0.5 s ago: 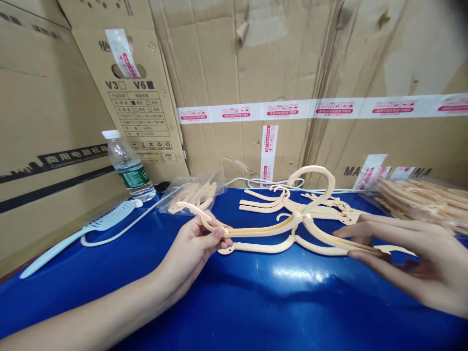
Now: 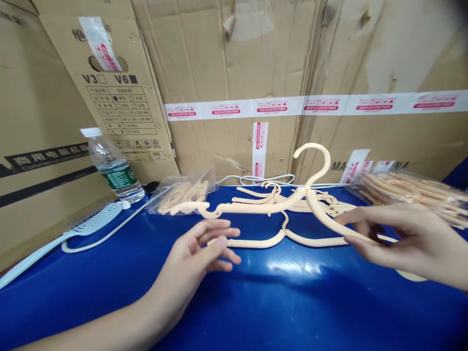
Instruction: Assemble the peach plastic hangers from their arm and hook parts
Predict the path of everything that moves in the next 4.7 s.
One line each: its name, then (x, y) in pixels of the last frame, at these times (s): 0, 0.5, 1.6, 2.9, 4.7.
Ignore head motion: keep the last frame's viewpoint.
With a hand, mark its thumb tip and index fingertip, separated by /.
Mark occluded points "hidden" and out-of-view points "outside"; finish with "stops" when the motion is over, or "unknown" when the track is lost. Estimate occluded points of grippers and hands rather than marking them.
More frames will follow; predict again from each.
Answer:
peach plastic hanger body: (303, 191) (288, 228) (286, 236) (291, 237) (291, 236)
curved peach hanger arm extension: (196, 207) (207, 250) (206, 247) (213, 241) (196, 240)
left hand: (235, 239)/(232, 230) (262, 342)/(310, 333) (260, 329)/(268, 288) (254, 315)/(265, 273) (235, 266)/(249, 255)
right hand: (346, 237)/(335, 232) (338, 259)/(333, 260) (340, 253)/(334, 243) (344, 241)/(341, 242) (341, 233)/(339, 234)

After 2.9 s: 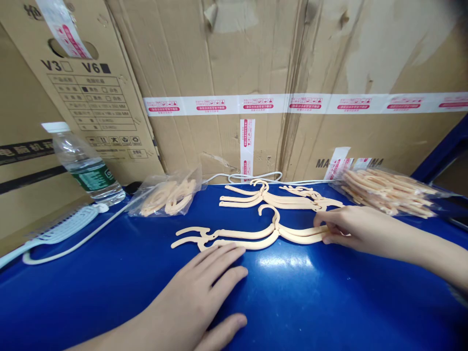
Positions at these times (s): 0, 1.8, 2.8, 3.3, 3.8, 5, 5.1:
curved peach hanger arm extension: (197, 242) (179, 242) (196, 239) stops
curved peach hanger arm extension: (305, 191) (305, 191) (305, 191) (305, 191) (305, 191) (313, 185) (316, 184)
left hand: (238, 314)/(249, 272) (220, 266)/(234, 254) (228, 300)/(255, 292) (229, 299)/(254, 290) (230, 302)/(255, 292) (230, 303)/(257, 295) (230, 302)/(258, 295)
right hand: (326, 235)/(323, 235) (323, 227)/(321, 228) (361, 222)/(334, 224) (344, 193)/(336, 197) (330, 202)/(315, 196) (331, 189)/(321, 186) (334, 187)/(325, 185)

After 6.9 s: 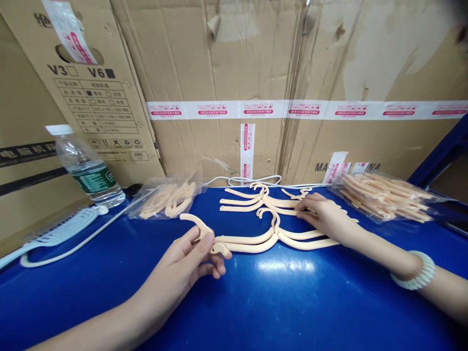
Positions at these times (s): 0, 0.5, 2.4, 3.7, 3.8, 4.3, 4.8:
peach plastic hanger body: (264, 198) (282, 175) (280, 224) (281, 228) (281, 234) (282, 242) (280, 240)
curved peach hanger arm extension: (205, 234) (182, 221) (183, 228) (196, 265) (188, 268) (195, 257) (194, 248)
left hand: (222, 231)/(218, 247) (214, 227)/(206, 232) (211, 239)/(197, 245) unknown
right hand: (299, 212)/(297, 215) (315, 201)/(314, 198) (316, 232)/(315, 229) (333, 254)/(332, 255) (334, 260)/(336, 261) (338, 251)/(333, 256) (333, 246)/(331, 249)

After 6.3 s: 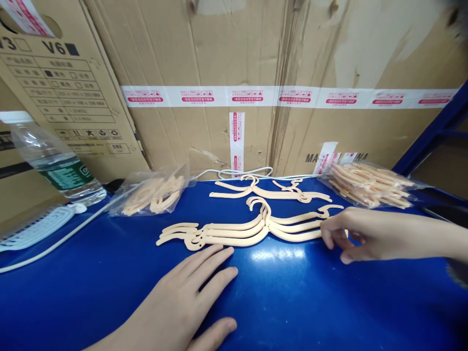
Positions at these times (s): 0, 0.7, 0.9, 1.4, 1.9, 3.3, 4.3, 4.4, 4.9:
curved peach hanger arm extension: (295, 182) (295, 182) (295, 182) (295, 182) (295, 182) (295, 182) (293, 179) (289, 177) (227, 241)
left hand: (228, 314)/(239, 271) (229, 314)/(240, 275) (229, 314)/(239, 277) (228, 314)/(238, 278) (228, 314)/(238, 279) (228, 308)/(239, 276) (224, 316)/(241, 287) (223, 318)/(242, 288) (229, 271)/(234, 255)
right hand: (345, 256)/(334, 251) outside/(356, 333) outside/(355, 343) outside/(356, 345) outside/(355, 343) outside/(357, 333) (291, 182)/(294, 184) (292, 176)/(293, 180) (220, 257)/(233, 244)

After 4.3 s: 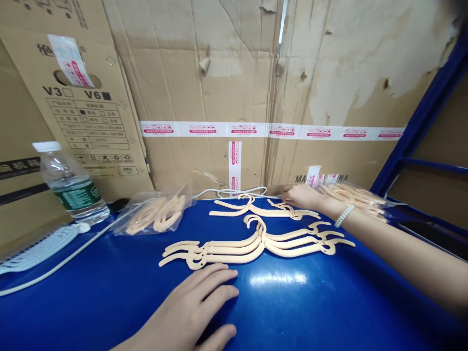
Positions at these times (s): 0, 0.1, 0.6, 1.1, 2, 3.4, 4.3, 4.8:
peach plastic hanger body: (249, 207) (249, 207) (249, 207) (250, 208) (281, 205) (287, 246) (277, 250) (273, 221)
curved peach hanger arm extension: (285, 198) (282, 196) (229, 255) (196, 235) (175, 242) (188, 239) (180, 244) (173, 255)
left hand: (226, 326)/(242, 299) (226, 328)/(243, 299) (231, 282)/(234, 268) (209, 245)/(209, 257) (206, 244)/(204, 251) (210, 253)/(204, 259) (211, 255)/(192, 263) (209, 252)/(198, 258)
right hand: (284, 201)/(287, 202) (284, 196)/(286, 199) (224, 266)/(234, 256) (267, 213)/(267, 214) (292, 221)/(289, 214) (302, 241)/(295, 245) (293, 259)/(287, 255) (289, 250)/(285, 244)

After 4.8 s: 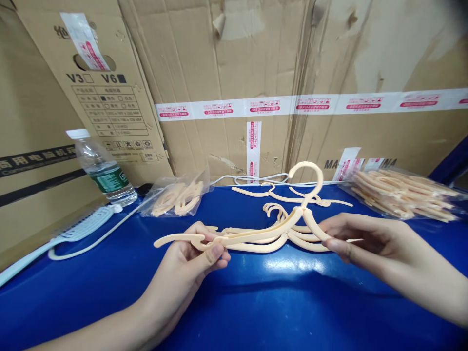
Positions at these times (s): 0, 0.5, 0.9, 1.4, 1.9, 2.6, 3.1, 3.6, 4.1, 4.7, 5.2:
peach plastic hanger body: (302, 211) (290, 235) (289, 246) (292, 244) (292, 240) (292, 234) stops
curved peach hanger arm extension: (192, 240) (198, 273) (200, 259) (206, 246) (207, 244) (211, 238) (210, 237) (211, 242) stops
left hand: (229, 241)/(216, 245) outside/(301, 329) (261, 341)/(271, 297) (263, 338)/(265, 289) (259, 332)/(264, 285) (259, 324)/(263, 279) (254, 320)/(266, 279) (259, 326)/(265, 282) (259, 326)/(266, 286) (256, 324)/(264, 285) (250, 322)/(264, 285)
right hand: (324, 247)/(317, 238) (318, 255)/(327, 260) (329, 257)/(327, 260) (335, 259)/(337, 263) (332, 252)/(337, 252) (328, 243)/(336, 243) (332, 241)/(330, 239) (332, 259)/(337, 267) (329, 262)/(338, 274) stops

